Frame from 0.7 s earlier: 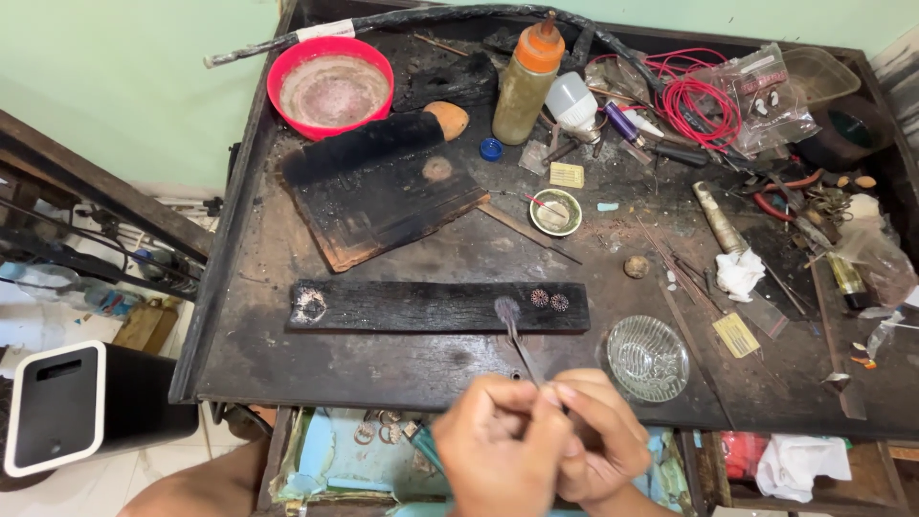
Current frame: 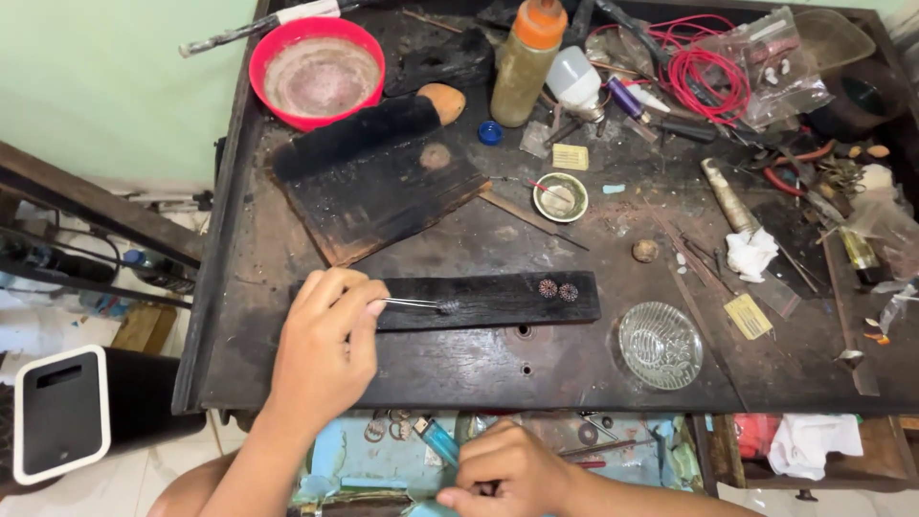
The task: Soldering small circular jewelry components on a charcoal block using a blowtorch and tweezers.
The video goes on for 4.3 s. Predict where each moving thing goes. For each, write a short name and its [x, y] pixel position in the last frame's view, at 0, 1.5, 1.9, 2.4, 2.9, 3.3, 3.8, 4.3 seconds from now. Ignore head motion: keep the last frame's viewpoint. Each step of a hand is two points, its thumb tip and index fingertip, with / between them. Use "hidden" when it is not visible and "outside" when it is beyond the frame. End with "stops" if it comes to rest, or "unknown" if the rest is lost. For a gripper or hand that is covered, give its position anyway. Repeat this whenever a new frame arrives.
metal tweezers: [401, 302] [419, 332] [418, 334] [417, 336] [406, 330] [399, 317] [402, 306] [402, 306]
left hand: [370, 304]/[385, 304] [394, 342]/[402, 335] [393, 343]/[401, 337] [395, 345]/[402, 340] [373, 338]/[387, 335] [354, 323]/[383, 317] [366, 303]/[389, 306] [369, 303]/[389, 305]

